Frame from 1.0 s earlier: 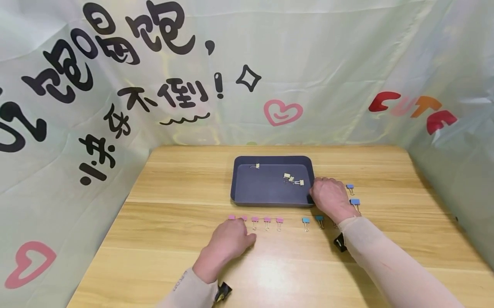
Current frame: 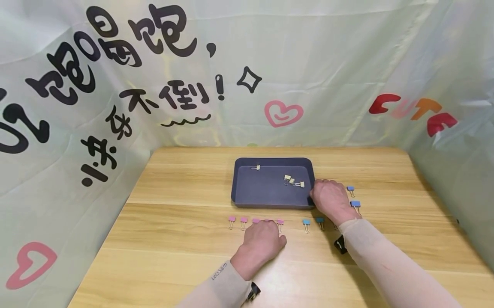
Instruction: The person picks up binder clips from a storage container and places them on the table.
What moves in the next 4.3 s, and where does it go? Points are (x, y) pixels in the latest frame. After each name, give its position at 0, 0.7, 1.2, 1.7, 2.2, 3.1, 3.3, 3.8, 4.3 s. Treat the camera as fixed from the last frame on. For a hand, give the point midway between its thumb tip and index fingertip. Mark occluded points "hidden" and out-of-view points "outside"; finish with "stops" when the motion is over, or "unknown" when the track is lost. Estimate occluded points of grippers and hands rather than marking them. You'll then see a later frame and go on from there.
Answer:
pale yellow binder clip: (287, 178) (287, 178) (287, 178) (287, 178) (281, 179) (278, 181) (276, 180) (277, 180) (266, 180)
pale yellow binder clip: (292, 181) (292, 181) (292, 181) (292, 181) (285, 181) (282, 181) (280, 181) (282, 180) (274, 180)
left hand: (282, 240) (272, 206) (281, 179) (290, 176) (283, 178) (277, 180) (274, 179) (276, 181) (267, 182)

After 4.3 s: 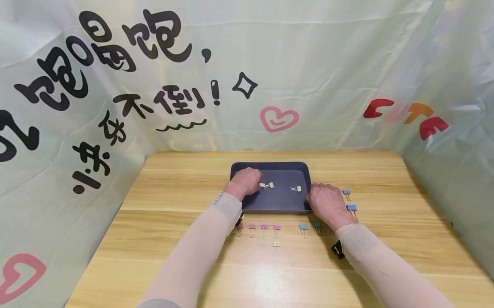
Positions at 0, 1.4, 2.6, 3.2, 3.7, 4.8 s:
pale yellow binder clip: (262, 185) hidden hidden hidden hidden (266, 244)
left hand: (263, 187) (259, 184) (261, 236) (266, 246) (268, 247) (264, 195)

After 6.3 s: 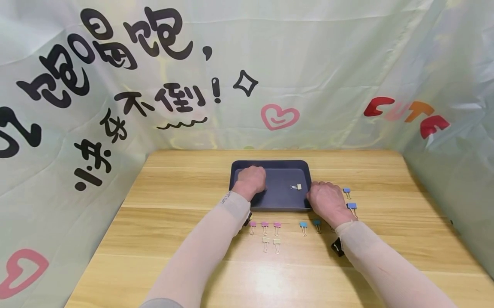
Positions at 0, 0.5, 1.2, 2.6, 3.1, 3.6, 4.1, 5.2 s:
left hand: (269, 185) (268, 187) (261, 189) (254, 245) (254, 244) (253, 241) (262, 202) (285, 191)

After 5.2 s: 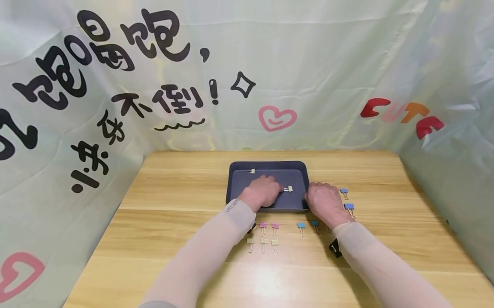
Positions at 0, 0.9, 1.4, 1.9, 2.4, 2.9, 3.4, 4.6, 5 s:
pale yellow binder clip: (289, 189) (281, 190) (269, 193) (256, 197) (241, 201) hidden hidden (239, 240) (239, 240)
left hand: (283, 192) (283, 190) (279, 192) (261, 191) (241, 208) (235, 237) (237, 244) (236, 238) (242, 199)

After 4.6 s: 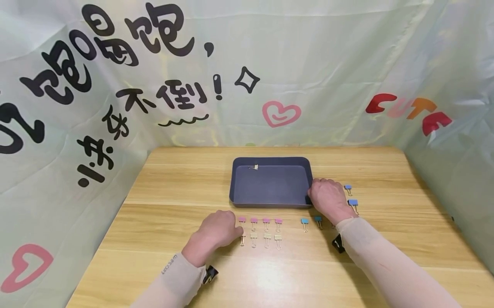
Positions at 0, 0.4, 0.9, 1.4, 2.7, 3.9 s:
left hand: (239, 233) (245, 194) (254, 173) (256, 176) (258, 178) (227, 225)

